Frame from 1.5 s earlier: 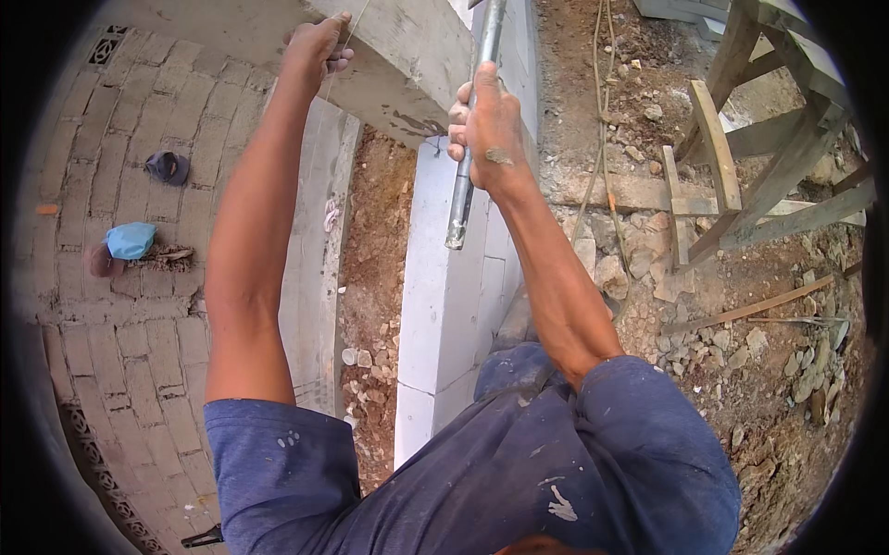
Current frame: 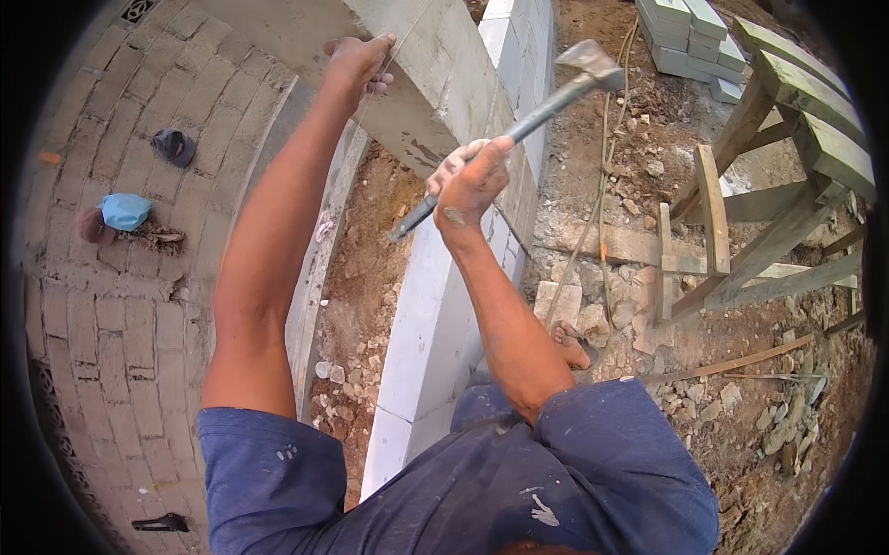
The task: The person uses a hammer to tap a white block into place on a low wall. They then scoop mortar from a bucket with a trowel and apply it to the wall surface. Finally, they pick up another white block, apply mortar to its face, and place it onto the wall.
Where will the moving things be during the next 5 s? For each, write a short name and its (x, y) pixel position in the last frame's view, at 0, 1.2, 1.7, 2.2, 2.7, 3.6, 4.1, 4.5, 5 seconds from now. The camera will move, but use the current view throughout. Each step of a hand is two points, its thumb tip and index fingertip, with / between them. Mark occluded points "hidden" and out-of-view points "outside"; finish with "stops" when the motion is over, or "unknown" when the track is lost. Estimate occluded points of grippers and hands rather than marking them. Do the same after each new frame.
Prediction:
metal-handled hammer: (525, 128) (667, 109) (652, 121) (505, 115) (454, 128) (460, 107) (460, 117) (513, 103) (461, 123)
right hand: (510, 139)/(468, 158) (633, 109)/(572, 100) (639, 118)/(591, 97) (567, 113)/(518, 124) (493, 126)/(459, 148) (513, 101)/(478, 120) (457, 120)/(436, 144) (504, 108)/(477, 134) (471, 122)/(450, 151)

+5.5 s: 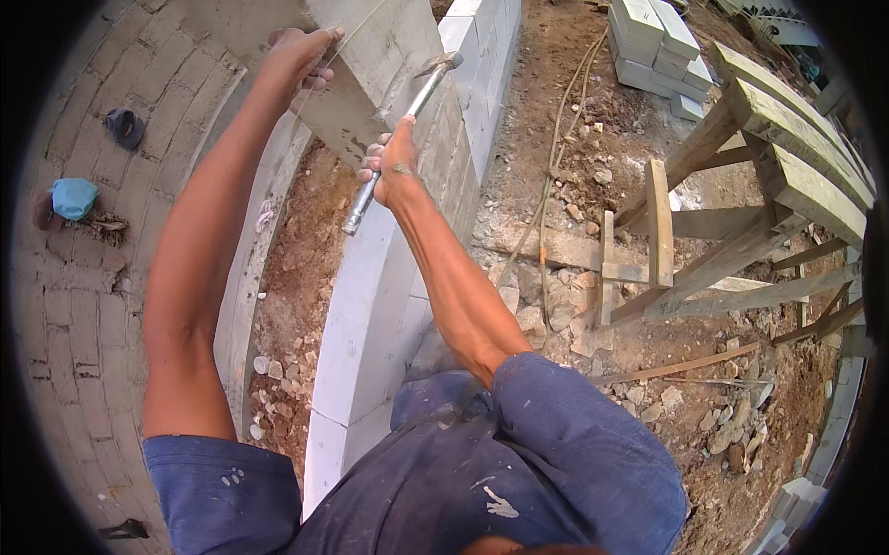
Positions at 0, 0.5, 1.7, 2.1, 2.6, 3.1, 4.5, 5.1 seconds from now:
metal-handled hammer: (413, 114) (415, 104) (638, 56) (554, 40) (597, 36) (611, 32) (582, 78) (404, 129)
left hand: (345, 29)/(322, 55) (340, 28)/(310, 49) (336, 43)/(286, 62) (329, 48)/(286, 66) (328, 46)/(293, 65) (333, 44)/(299, 67) (343, 40)/(293, 63) (341, 34)/(304, 56)
right hand: (441, 120)/(411, 142) (450, 90)/(416, 116) (617, 58)/(562, 51) (565, 49)/(514, 64) (604, 41)/(552, 43) (590, 32)/(537, 48) (575, 90)/(523, 86) (413, 132)/(383, 162)

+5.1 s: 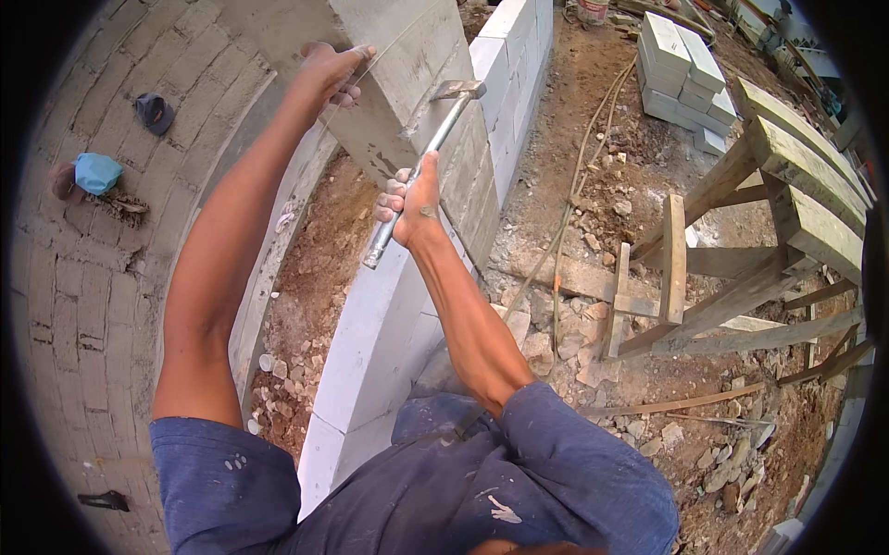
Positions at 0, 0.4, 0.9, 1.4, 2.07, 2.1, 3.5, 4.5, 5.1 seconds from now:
metal-handled hammer: (432, 148) (455, 142) (591, 359) (586, 325) (571, 248) (577, 225) (455, 124) (523, 88) (605, 75)
left hand: (378, 48)/(340, 65) (380, 47)/(344, 64) (350, 77)/(324, 90) (397, 155)/(377, 135) (381, 114)/(361, 92) (372, 112)/(351, 91) (372, 102)/(351, 80) (371, 113)/(351, 90) (376, 113)/(355, 89)
right hand: (440, 153)/(408, 179) (460, 150)/(418, 176) (585, 380)/(576, 395) (546, 502)/(529, 507) (571, 291)/(549, 295) (574, 258)/(547, 260) (454, 126)/(429, 148) (526, 91)/(500, 109) (586, 73)/(545, 80)

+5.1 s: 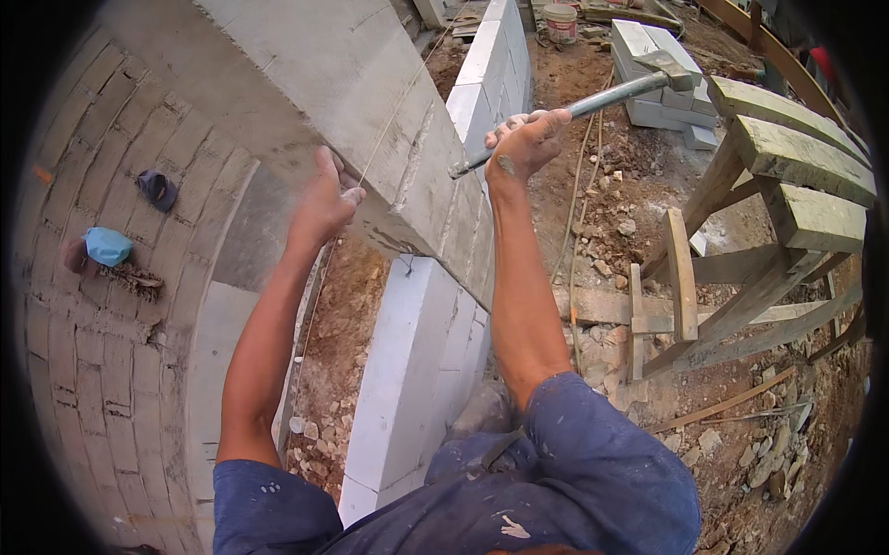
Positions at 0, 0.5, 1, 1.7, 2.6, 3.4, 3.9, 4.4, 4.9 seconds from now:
metal-handled hammer: (572, 111) (522, 100) (452, 133) (578, 318) (568, 415) (411, 264) (398, 256) (423, 243) (464, 230)
left hand: (360, 190)/(336, 169) (366, 193)/(343, 168) (372, 193)/(352, 170) (400, 240)/(387, 239) (363, 289)/(352, 274) (360, 156)/(333, 151) (355, 142)/(330, 147) (347, 149)/(320, 151) (342, 153)/(314, 155)
right hand: (553, 114)/(515, 129) (518, 102)/(487, 120) (459, 127)/(440, 151) (559, 338)/(558, 356) (557, 423)/(561, 431) (399, 268)/(380, 293) (405, 252)/(384, 284) (436, 231)/(410, 261) (485, 216)/(452, 247)

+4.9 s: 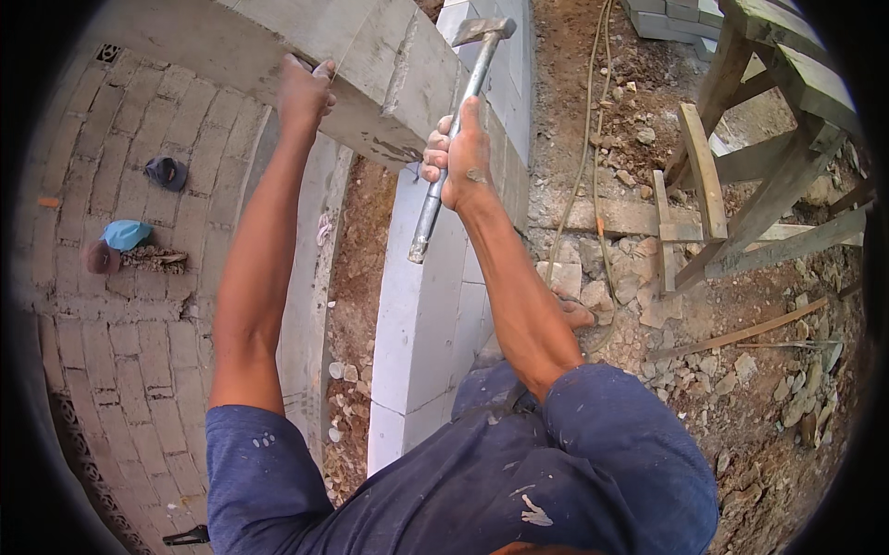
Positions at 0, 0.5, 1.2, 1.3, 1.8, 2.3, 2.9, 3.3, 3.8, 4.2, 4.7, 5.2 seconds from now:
metal-handled hammer: (465, 108) (520, 83) (418, 106) (442, 91) (468, 62) (492, 6) outside outside (625, 221) (636, 299) (638, 370) (679, 364)
left hand: (335, 60)/(308, 68) (339, 57)/(312, 64) (342, 56)/(316, 67) (336, 64)/(310, 74) (339, 62)/(314, 72) (338, 67)/(312, 75) (342, 56)/(318, 69) (341, 56)/(318, 68) (332, 69)/(313, 87) (326, 138)/(319, 149) (339, 146)/(302, 128) (370, 176)/(345, 153)
right hand: (486, 92)/(455, 126) (526, 91)/(480, 119) (423, 96)/(399, 129) (454, 79)/(431, 113) (489, 47)/(462, 80) outside/(480, 26) outside/(466, 1) outside (625, 228)/(625, 256) (619, 447)/(626, 460) (636, 378)/(626, 394) (618, 411)/(612, 425)

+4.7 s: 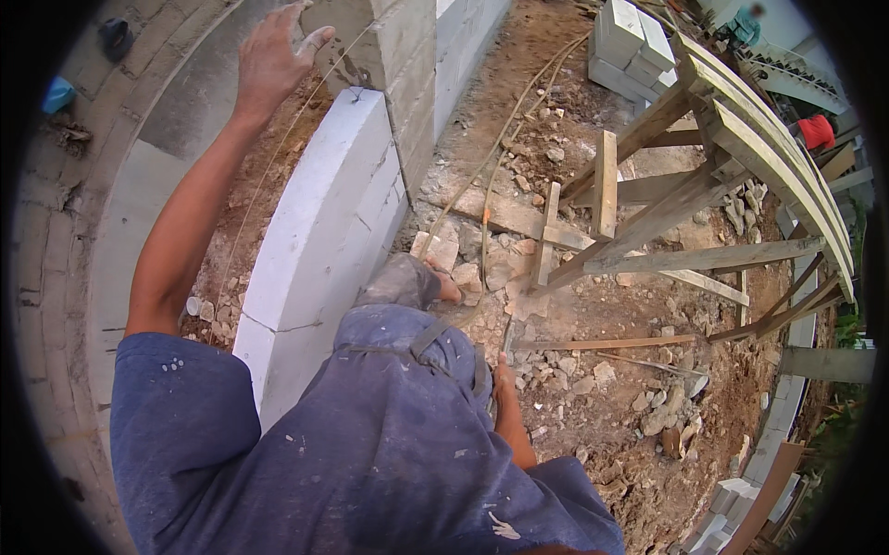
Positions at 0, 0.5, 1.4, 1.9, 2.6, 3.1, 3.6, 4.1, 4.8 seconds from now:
metal-handled hammer: (506, 347) (551, 341) (669, 317) (509, 280) (474, 230) (450, 199) (440, 254) (351, 431) outside
left hand: (330, 31)/(305, 5) (330, 74)/(316, 49) (411, 295)/(416, 279) (392, 291)/(390, 279) (393, 169)/(390, 164) (354, 349)/(352, 360) (399, 394)/(398, 398) (450, 460)/(449, 461) (403, 530)/(406, 525)
right hand: (503, 353)/(491, 369) (480, 389)/(473, 402) (645, 313)/(633, 328) (501, 274)/(503, 286) (515, 200)/(521, 210) (449, 199)/(465, 202) (450, 257)/(460, 259) (381, 416)/(380, 414) outside

